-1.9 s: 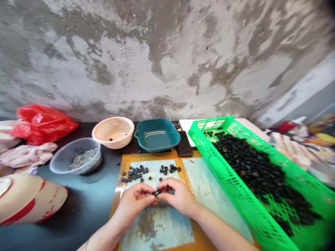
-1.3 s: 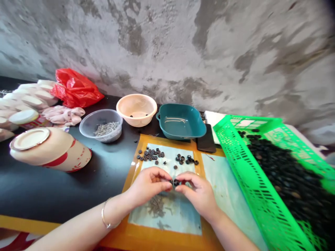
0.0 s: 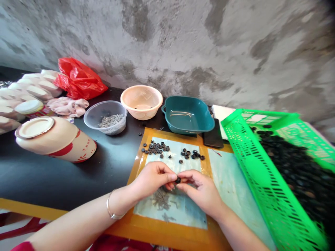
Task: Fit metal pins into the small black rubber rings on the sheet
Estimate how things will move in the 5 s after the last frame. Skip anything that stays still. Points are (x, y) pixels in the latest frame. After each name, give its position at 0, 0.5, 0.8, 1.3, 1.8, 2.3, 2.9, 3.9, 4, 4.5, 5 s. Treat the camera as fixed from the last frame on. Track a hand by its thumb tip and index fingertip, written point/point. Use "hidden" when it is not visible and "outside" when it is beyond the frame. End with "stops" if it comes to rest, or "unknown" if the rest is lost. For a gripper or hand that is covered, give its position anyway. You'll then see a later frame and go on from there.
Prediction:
left hand: (180, 176)/(175, 180) (184, 179)/(172, 185) (184, 179)/(171, 185) (185, 193)/(180, 179) (185, 197)/(183, 179) (171, 167)/(172, 163) (167, 175)/(170, 175) unknown
right hand: (177, 185)/(177, 178) (176, 185)/(177, 182) (175, 188)/(169, 179) (179, 189)/(180, 187) (179, 189)/(177, 183) (270, 155)/(246, 145) (179, 169)/(178, 167) unknown

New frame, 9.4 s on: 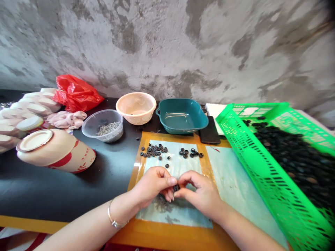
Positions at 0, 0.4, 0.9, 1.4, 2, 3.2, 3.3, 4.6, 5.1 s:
small black plug: (167, 165) (167, 165) (167, 165) (167, 165) hidden (175, 172) stops
black rubber ring: hidden hidden hidden hidden hidden (203, 156) (203, 156) (201, 155) (182, 173)
left hand: (180, 179)/(173, 186) (182, 179)/(171, 188) (184, 182)/(168, 191) (187, 215)/(184, 178) (187, 205)/(184, 177) (177, 171)/(177, 168) (178, 173)/(177, 170) stops
right hand: (174, 190)/(178, 187) (173, 197)/(172, 186) (171, 196)/(177, 192) (176, 195)/(181, 192) (178, 193)/(176, 186) (181, 171)/(180, 171) (181, 170)/(182, 171) (201, 158)/(200, 154) (182, 177)/(182, 169)

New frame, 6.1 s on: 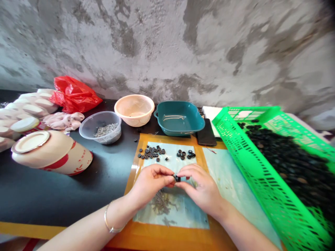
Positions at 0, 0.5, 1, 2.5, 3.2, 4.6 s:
black rubber ring: (178, 178) (177, 179) (173, 180) (174, 184) (175, 186) hidden
left hand: (176, 178)/(172, 174) (177, 179)/(173, 177) (175, 172)/(170, 180) (174, 177)/(171, 182) (177, 179)/(171, 185) (162, 164)/(165, 160)
right hand: (177, 182)/(178, 177) (176, 182)/(176, 178) (176, 183)/(174, 178) (174, 187)/(169, 177) (174, 191)/(173, 184) (266, 148)/(233, 144)

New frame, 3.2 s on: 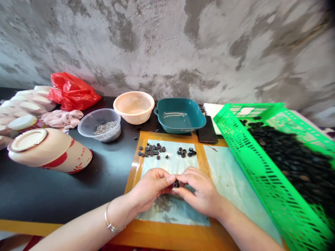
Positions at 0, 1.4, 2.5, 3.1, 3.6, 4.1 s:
small black plug: (167, 156) (167, 156) (167, 157) (167, 159) (167, 161) (173, 174)
black rubber ring: hidden (183, 156) (182, 174) stops
left hand: (178, 177)/(172, 183) (162, 162)/(166, 157) (164, 164)/(171, 159) (163, 162)/(170, 155) (164, 162)/(170, 159) (171, 176)/(173, 176)
right hand: (175, 189)/(174, 182) (270, 146)/(235, 142) (182, 175)/(177, 174) (170, 203)/(170, 204) (177, 180)/(175, 179) (176, 174)/(176, 174)

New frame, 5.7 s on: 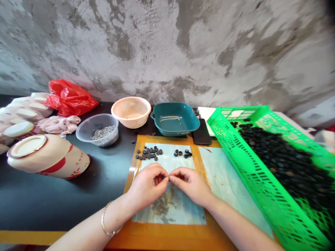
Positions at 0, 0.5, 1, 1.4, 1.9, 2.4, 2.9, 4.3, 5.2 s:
black rubber ring: (179, 174) (179, 174) (179, 174) (179, 174) hidden hidden hidden (175, 177) (173, 180)
left hand: (166, 178)/(167, 182) (167, 180)/(169, 184) (161, 178)/(164, 177) (169, 176)/(168, 173) (171, 175)/(171, 177) (171, 173)/(169, 174) (173, 174)/(169, 173) (174, 177)/(171, 172) (174, 176)/(171, 180)
right hand: (170, 178)/(169, 179) (170, 178)/(173, 180) (169, 197)/(167, 196) (179, 205)/(177, 207) (174, 174)/(176, 176) (173, 174)/(174, 176) (174, 174)/(174, 176) (174, 180)/(174, 175) (171, 184)/(172, 179)

